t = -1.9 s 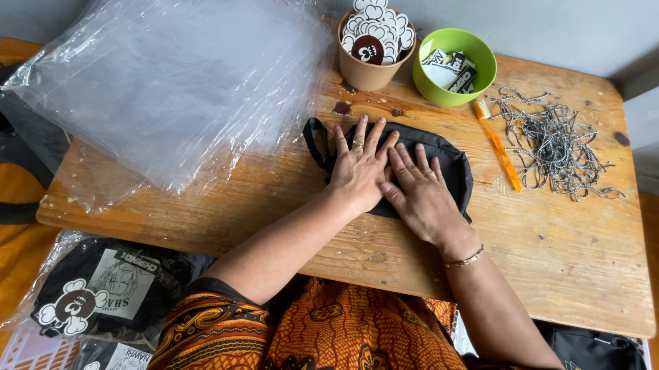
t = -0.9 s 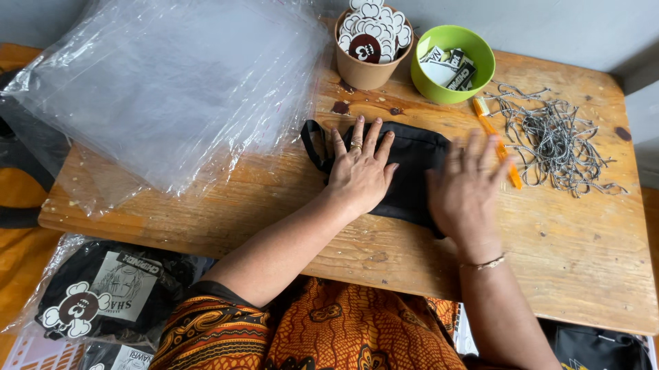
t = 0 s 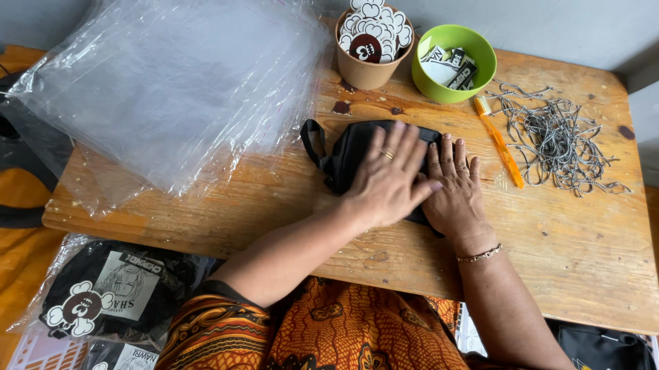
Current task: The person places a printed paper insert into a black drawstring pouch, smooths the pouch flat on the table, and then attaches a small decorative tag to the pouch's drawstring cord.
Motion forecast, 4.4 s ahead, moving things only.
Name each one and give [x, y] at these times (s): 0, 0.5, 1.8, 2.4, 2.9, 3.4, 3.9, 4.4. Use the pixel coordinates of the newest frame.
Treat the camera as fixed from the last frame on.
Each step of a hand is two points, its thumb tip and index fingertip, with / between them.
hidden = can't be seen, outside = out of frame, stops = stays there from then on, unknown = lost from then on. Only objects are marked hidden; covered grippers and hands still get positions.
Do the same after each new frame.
left hand: [441, 184]/[423, 144] [369, 142]/[326, 110] [395, 165]/[381, 130] [394, 164]/[380, 129] [393, 165]/[380, 129] [397, 170]/[380, 129] [405, 180]/[380, 129] [394, 167]/[381, 130]
right hand: [419, 178]/[432, 145] [413, 176]/[429, 144] [446, 160]/[462, 147] [437, 152]/[457, 138] [444, 162]/[474, 138] [444, 165]/[450, 157] [409, 174]/[421, 146] [411, 173]/[435, 142]

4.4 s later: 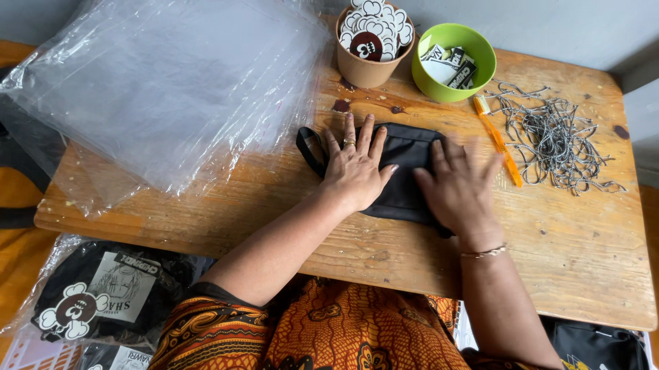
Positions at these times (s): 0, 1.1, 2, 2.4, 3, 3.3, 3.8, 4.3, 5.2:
black pouch with white printed patch: [402, 173] [400, 170] [402, 167] [402, 169] [396, 167] [393, 166] [405, 164] [407, 165] [418, 168]
left hand: [395, 166]/[382, 129] [396, 165]/[367, 125] [389, 159]/[387, 122] [385, 153]/[384, 123] [357, 197]/[361, 128] [339, 193]/[348, 128] [341, 156]/[345, 134] [350, 130]/[352, 121] [383, 182]/[386, 137]
right hand: [412, 172]/[436, 141] [433, 183]/[424, 145] [377, 186]/[387, 143] [438, 170]/[455, 138] [413, 176]/[428, 145] [413, 163]/[428, 138] [354, 199]/[363, 157] [349, 194]/[358, 156] [388, 159]/[382, 150]

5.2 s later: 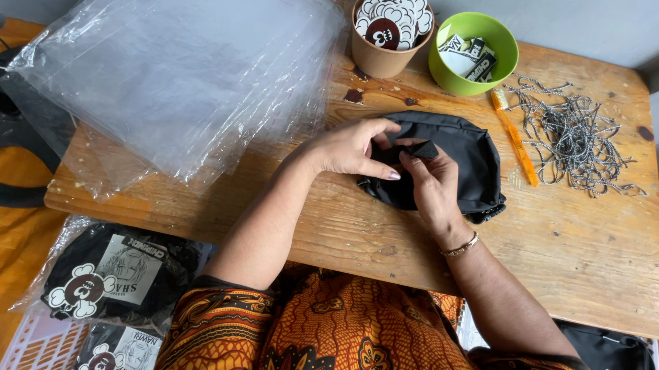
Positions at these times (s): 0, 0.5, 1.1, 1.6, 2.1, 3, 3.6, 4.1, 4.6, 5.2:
black pouch with white printed patch: [432, 164] [432, 171] [430, 172] [427, 175] [425, 175] [426, 175] [427, 176] [429, 178] [429, 179] [434, 172]
left hand: [395, 177]/[400, 132] [391, 177]/[386, 175] [385, 166]/[382, 169] [386, 171]/[385, 173] [387, 175]/[386, 173] [378, 186]/[379, 176] [403, 236]/[407, 175] [386, 231]/[400, 178] [387, 232]/[405, 174] [391, 194]/[392, 179]
right hand: [402, 154]/[396, 144] [423, 150]/[419, 141] [432, 162]/[423, 141] [425, 153]/[423, 155] [418, 168]/[418, 167] [411, 189]/[418, 180] [407, 188]/[416, 183] [367, 235]/[393, 186] [399, 232]/[412, 192] [421, 209]/[422, 190]

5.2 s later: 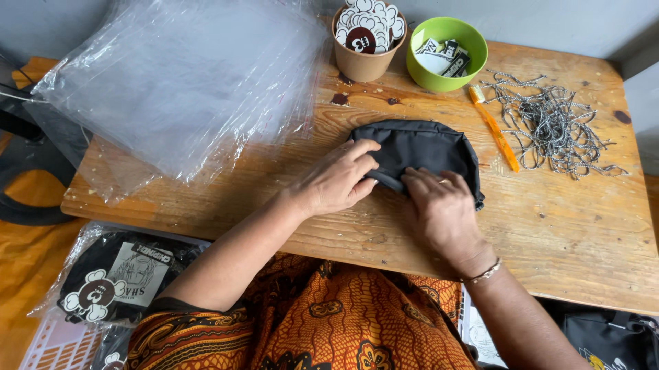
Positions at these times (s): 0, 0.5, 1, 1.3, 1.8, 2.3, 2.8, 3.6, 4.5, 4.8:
black pouch with white printed patch: [414, 159] [424, 180] [403, 173] [405, 173] [397, 173] [393, 168] [385, 171] [377, 168] stops
brown skull-and-crossbones tag: [360, 40] [360, 40] [360, 40] [360, 40] [360, 40] [360, 40] [360, 40] [360, 40] [378, 26] [403, 53]
left hand: [375, 182]/[376, 169] [390, 151]/[389, 145] [375, 145]/[350, 120] [375, 142]/[397, 111] [380, 164]/[382, 134] [396, 162]/[402, 130] [390, 159]/[397, 125] [432, 157]/[428, 120] stops
right hand: [405, 195]/[405, 177] [431, 144]/[453, 159] [388, 141]/[395, 138] [400, 142]/[402, 112] [397, 170]/[417, 133] [401, 164]/[416, 131] [397, 166]/[408, 131] [396, 66]/[405, 52] [399, 15]/[402, 10] [430, 48]/[430, 45]

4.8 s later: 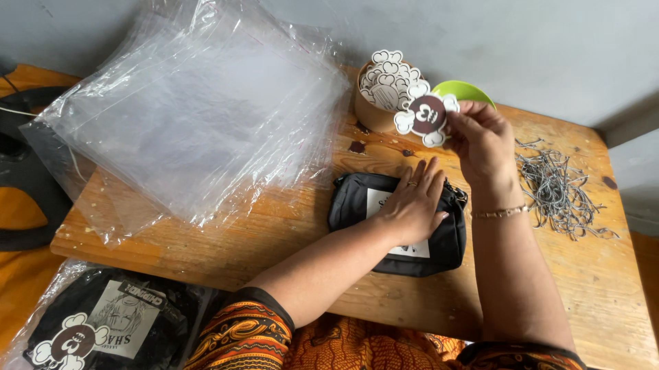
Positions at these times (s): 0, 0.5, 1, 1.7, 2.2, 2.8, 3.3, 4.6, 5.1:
brown skull-and-crossbones tag: [426, 114] [445, 173] [430, 201] [424, 207] [425, 212] [428, 208] [430, 205] [425, 190] [427, 193]
short grey string: hidden hidden hidden hidden [522, 182] [488, 205] [460, 217] [436, 186] [438, 185]
left hand: [446, 212]/[443, 172] [413, 147]/[428, 169] [434, 187]/[438, 189] [430, 193]/[428, 197] [430, 194]/[423, 201] [426, 194]/[429, 177] [433, 191]/[433, 196] [433, 190]/[439, 171] [436, 190]/[443, 174]
right hand: [452, 113]/[452, 109] [469, 172]/[472, 164] [468, 191]/[468, 213] [479, 176]/[484, 178] [518, 186]/[520, 193] [505, 182]/[502, 171] [441, 196]/[442, 190] [437, 187]/[442, 192] [444, 184]/[449, 189]

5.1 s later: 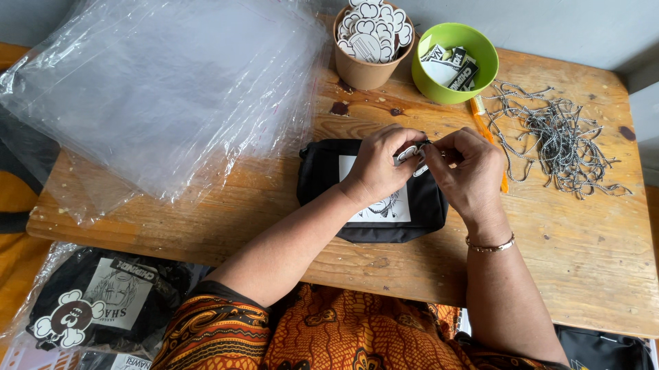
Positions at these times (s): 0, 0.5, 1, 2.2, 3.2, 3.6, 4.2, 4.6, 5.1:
left hand: [422, 154]/[428, 135] [419, 152]/[422, 139] [422, 153]/[420, 129] [419, 145]/[419, 151] [410, 149]/[417, 133] [409, 145]/[409, 133] [411, 148]/[414, 140] [415, 149]/[416, 141] [422, 150]/[420, 137]
right hand: [430, 146]/[435, 152] [433, 147]/[432, 147] [425, 148]/[428, 150] [419, 148]/[423, 141] [423, 141]/[426, 139] [427, 138]/[427, 144] [426, 139]/[429, 145] [428, 138]/[431, 144] [429, 137]/[430, 137]

